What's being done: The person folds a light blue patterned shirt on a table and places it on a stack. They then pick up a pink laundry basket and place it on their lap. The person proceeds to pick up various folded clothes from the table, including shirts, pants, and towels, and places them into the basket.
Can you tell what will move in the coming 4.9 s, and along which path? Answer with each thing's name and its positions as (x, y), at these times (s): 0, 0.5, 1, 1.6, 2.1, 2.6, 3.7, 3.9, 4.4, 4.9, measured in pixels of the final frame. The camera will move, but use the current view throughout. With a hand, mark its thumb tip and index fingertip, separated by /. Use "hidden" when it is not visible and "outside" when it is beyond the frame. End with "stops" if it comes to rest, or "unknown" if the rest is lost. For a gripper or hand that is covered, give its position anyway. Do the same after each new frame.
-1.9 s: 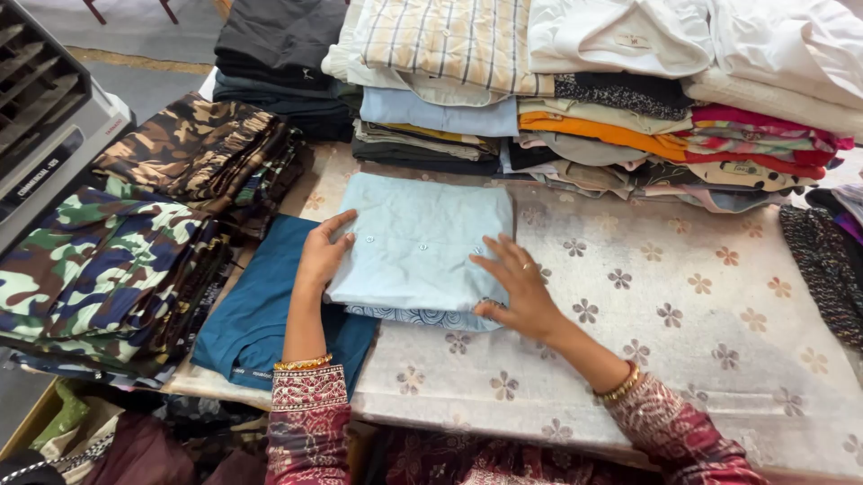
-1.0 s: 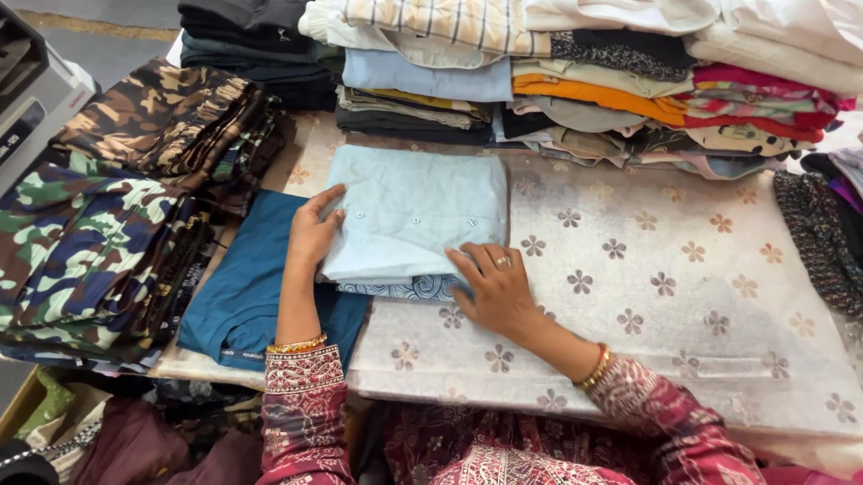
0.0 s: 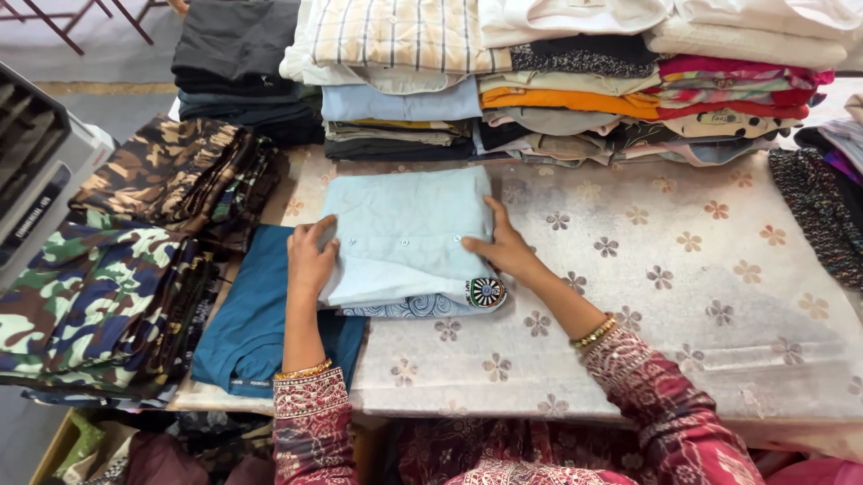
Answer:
light blue patterned shirt: (407, 242) (523, 239) (529, 241) (532, 247) (518, 250) (501, 252) (510, 250) (509, 250) (509, 244) (644, 259)
left hand: (336, 244)/(333, 217) (463, 270)/(453, 235) (595, 224)/(607, 200) (595, 218)/(595, 187) (556, 204)/(564, 179) (466, 236)/(460, 205) (472, 247)/(467, 219) (499, 266)/(491, 226) (506, 243)/(499, 214) (543, 228)/(565, 206)
right hand: (460, 242)/(486, 195) (630, 227)/(645, 183) (626, 297)/(618, 271) (685, 293)/(671, 273) (592, 297)/(577, 276) (538, 247)/(535, 210) (514, 250)/(510, 209) (539, 237)/(541, 198) (574, 232)/(583, 195) (619, 199)/(678, 119)

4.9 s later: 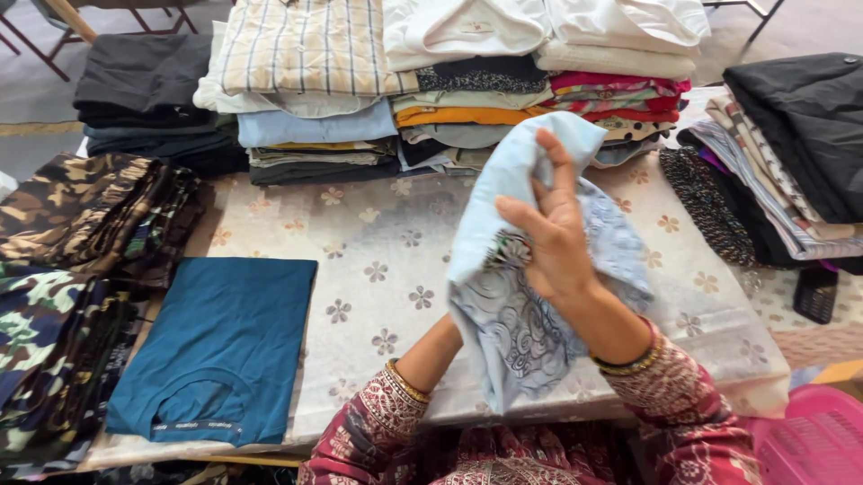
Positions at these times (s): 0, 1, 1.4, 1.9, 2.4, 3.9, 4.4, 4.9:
light blue patterned shirt: (539, 256) (455, 274) (454, 281) (447, 277) stops
left hand: (452, 240)/(473, 217) (406, 330)/(407, 296) (404, 346)/(403, 311) (365, 229)/(356, 202) (361, 219)/(371, 206) (357, 214)/(366, 204) (367, 220)/(377, 196) (344, 218)/(352, 205)
right hand: (502, 205)/(541, 132) (558, 296)/(532, 279) (558, 314)/(529, 295) (441, 248)/(435, 212) (442, 249)/(436, 215) (452, 242)/(447, 219) stops

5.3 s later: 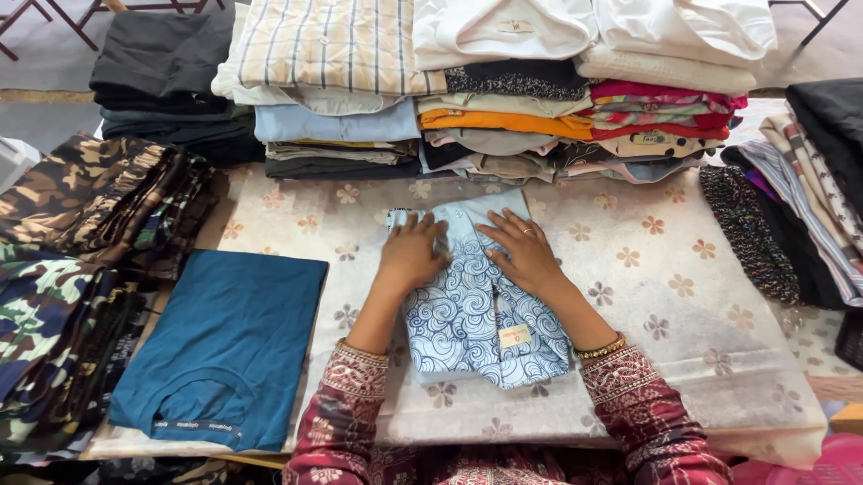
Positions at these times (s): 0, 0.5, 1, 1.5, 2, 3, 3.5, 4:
light blue patterned shirt: (479, 287) (481, 285) (482, 294) (483, 298) (477, 298) (477, 308) (475, 310) (473, 302)
left hand: (443, 238)/(439, 211) (413, 237)/(403, 207) (426, 371)/(430, 332) (418, 323)/(412, 274) (394, 201)/(387, 195) (380, 230)/(397, 209) (377, 231)/(391, 227) (447, 237)/(446, 213)
right hand: (487, 252)/(478, 226) (500, 250)/(503, 214) (571, 339)/(567, 311) (548, 319)/(550, 282) (535, 216)/(537, 200) (517, 219)/(510, 198) (521, 222)/(520, 212) (472, 247)/(470, 215)

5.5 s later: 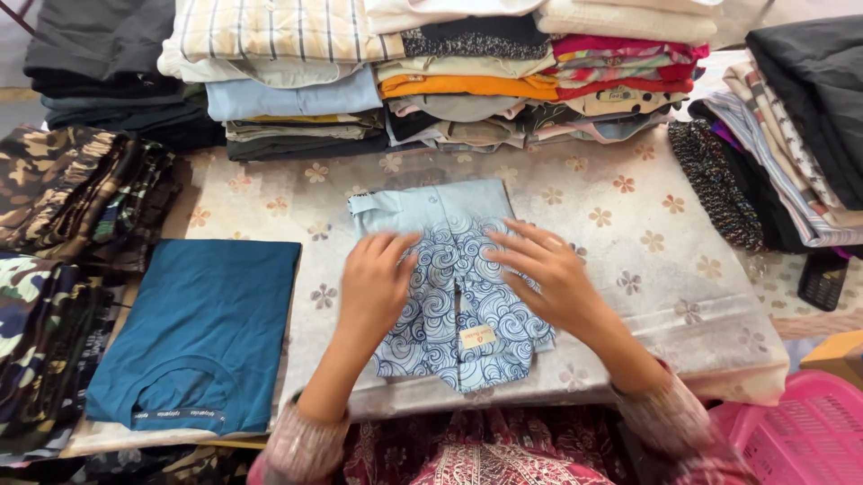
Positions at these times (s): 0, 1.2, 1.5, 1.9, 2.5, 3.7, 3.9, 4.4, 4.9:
light blue patterned shirt: (452, 280) (450, 284) (443, 278) (446, 269) (801, 224) outside stops
left hand: (413, 257)/(413, 235) (380, 329)/(361, 287) (384, 301)/(365, 256) (389, 307)/(364, 257) (674, 264)/(689, 150) (551, 230)/(587, 195) (457, 240)/(462, 187) (669, 422)/(704, 406) outside
right hand: (502, 276)/(488, 255) (531, 314)/(542, 277) (506, 292)/(509, 251) (511, 283)/(517, 235) outside outside outside outside outside

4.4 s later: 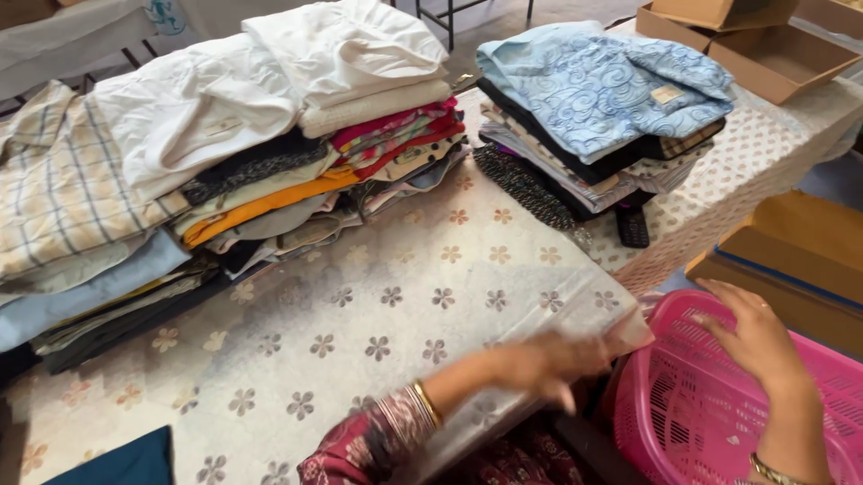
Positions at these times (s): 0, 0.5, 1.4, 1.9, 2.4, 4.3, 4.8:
pink laundry basket: (742, 397) (742, 397) (774, 415) (662, 404) (357, 372) (319, 336) (319, 336)
left hand: (560, 389)/(582, 358) (609, 464)/(647, 429) (420, 420)/(423, 368) outside/(379, 438) outside/(66, 454) unknown
right hand: (699, 321)/(706, 281) (722, 364)/(731, 329) outside/(757, 473) unknown

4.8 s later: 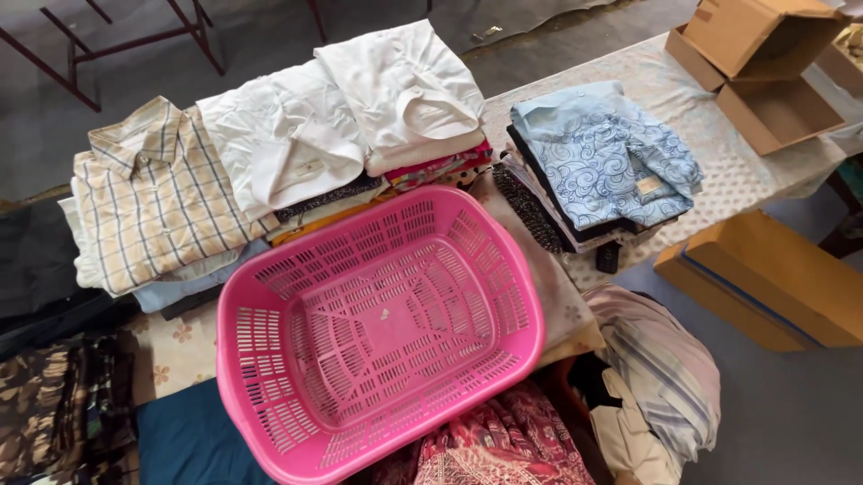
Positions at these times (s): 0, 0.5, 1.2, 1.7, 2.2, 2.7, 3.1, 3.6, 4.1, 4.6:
light blue patterned shirt: (603, 155) (603, 155) (603, 155) (590, 155) (590, 151) (599, 144) (593, 143) (593, 137) (585, 117) (598, 115)
folded black garment: (583, 232) (583, 232) (583, 232) (583, 232) (583, 232) (628, 200) (628, 196) (629, 185) (627, 156) (641, 151)
right hand: (597, 462)/(603, 453) (612, 289)/(617, 276) (600, 213)/(593, 188) (681, 164)/(691, 159) (669, 163)/(666, 169) (668, 148)/(673, 152) (658, 152)/(673, 152) (666, 134)/(654, 149) (644, 130)/(651, 129) (656, 129)/(657, 141)

